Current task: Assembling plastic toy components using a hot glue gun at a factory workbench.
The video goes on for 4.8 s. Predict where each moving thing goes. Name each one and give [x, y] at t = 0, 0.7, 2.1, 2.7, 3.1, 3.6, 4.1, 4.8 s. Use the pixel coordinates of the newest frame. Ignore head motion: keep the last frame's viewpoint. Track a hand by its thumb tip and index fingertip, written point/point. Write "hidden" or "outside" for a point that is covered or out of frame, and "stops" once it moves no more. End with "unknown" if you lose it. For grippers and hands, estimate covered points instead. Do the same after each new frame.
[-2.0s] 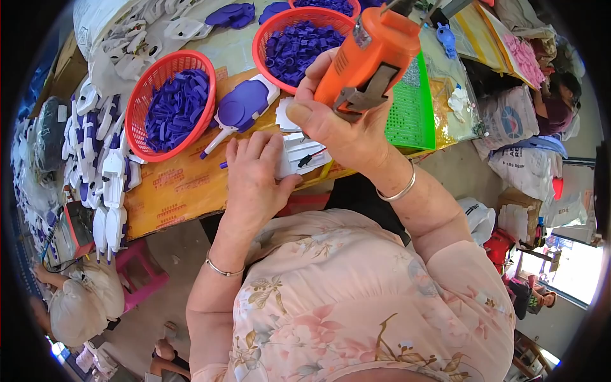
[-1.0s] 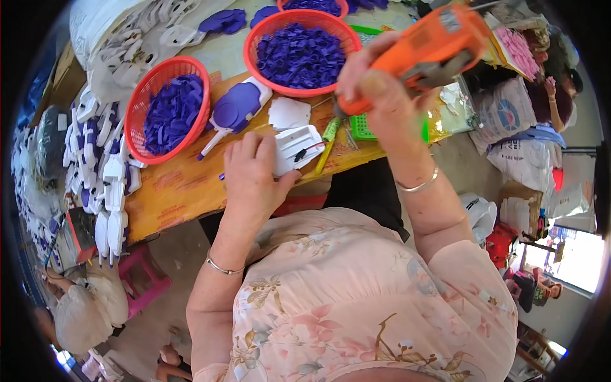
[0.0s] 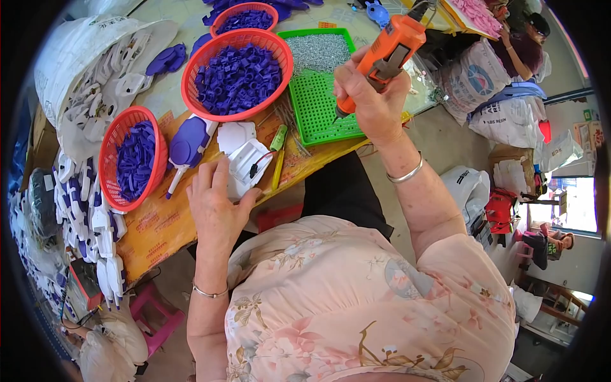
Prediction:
orange electric screwdriver: [384, 60] [389, 60] [291, 96] [284, 109] [294, 43] [294, 26] stops
white and purple toy walkie-talkie: [243, 169] [243, 172] [243, 173] [250, 173] [245, 170] [219, 188] [224, 184] [231, 186]
green battery: [279, 138] [279, 138] [279, 138] [279, 138] [279, 138] [264, 170] [246, 145] [240, 172]
left hand: [251, 194]/[227, 160] [254, 193]/[246, 156] [259, 189]/[248, 164] [258, 190]/[241, 161] [252, 192]/[230, 157] [217, 215]/[192, 185] [237, 201]/[216, 177] [229, 180]/[230, 168]
right hand: [339, 73]/[352, 61] [324, 87]/[336, 67] [231, 160]/[250, 120] [229, 168]/[239, 138] [290, 94]/[289, 33] [269, 176]/[245, 158] [262, 168]/[244, 170] [255, 174]/[236, 164]

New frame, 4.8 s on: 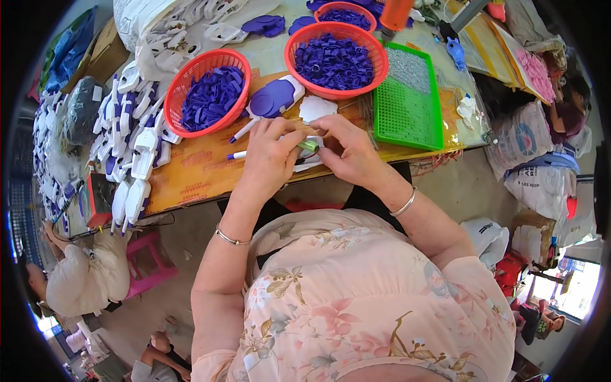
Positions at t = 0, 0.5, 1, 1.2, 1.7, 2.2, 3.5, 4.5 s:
white and purple toy walkie-talkie: [298, 153] [299, 154] [299, 156] [300, 157] [298, 156] [299, 156] [283, 156] [265, 176]
green battery: [307, 145] [308, 144] [307, 149] [307, 147] [306, 148] [310, 145] [294, 146] [280, 175]
white plastic battery cover: [318, 109] [318, 109] [318, 109] [318, 109] [318, 109] [318, 109] [318, 109] [311, 120]
left hand: [298, 147]/[304, 136] [290, 148]/[298, 137] [293, 150]/[296, 144] [295, 150]/[297, 146] [292, 150]/[299, 146] [301, 157]/[305, 149] [252, 181]/[245, 170] [245, 175]/[253, 151]
right hand: [324, 151]/[312, 135] [317, 155]/[310, 136] [316, 155]/[311, 139] [316, 156]/[311, 140] [316, 157]/[317, 148] [322, 160]/[318, 152] [306, 178]/[297, 134] [320, 136]/[322, 113]

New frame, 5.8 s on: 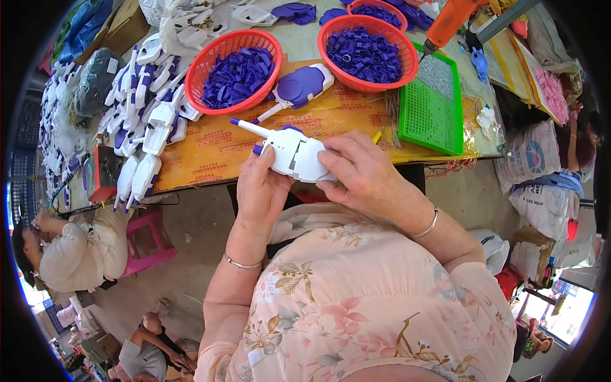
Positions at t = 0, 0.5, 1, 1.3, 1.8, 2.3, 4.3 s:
orange electric screwdriver: [451, 19] [451, 19] [451, 19] [451, 19] [441, 37] [454, 76] [465, 94]
white and purple toy walkie-talkie: [296, 156] [294, 151] [299, 141] [314, 133] [325, 130] stops
white plastic battery cover: [311, 160] [307, 154] [315, 148] [329, 140] [338, 140] stops
left hand: [263, 145]/[284, 131] [271, 146]/[284, 128] [301, 145]/[292, 119] [318, 133]/[307, 113] [332, 130]/[313, 113] [326, 130]/[308, 124] [330, 129]/[316, 130]
right hand: [329, 181]/[328, 158] [324, 177]/[321, 151] [456, 89]/[491, 78] [469, 29]/[477, 20] [432, 33]/[428, 11] [425, 108]/[408, 77] [422, 119]/[416, 96]

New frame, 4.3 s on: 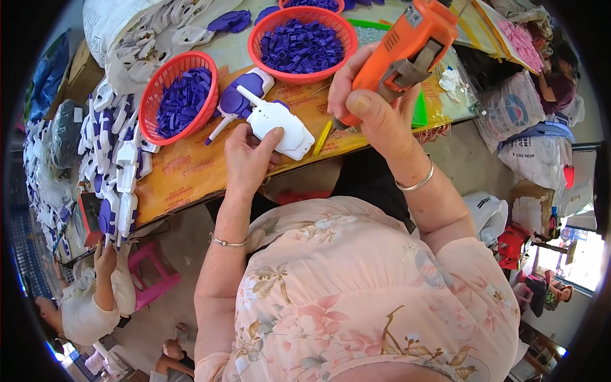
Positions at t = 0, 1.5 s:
white and purple toy walkie-talkie: [280, 130] [248, 157]
left hand: [281, 130]/[270, 134] [228, 174]/[261, 124]
right hand: [348, 101]/[348, 76] [358, 85]/[364, 62]

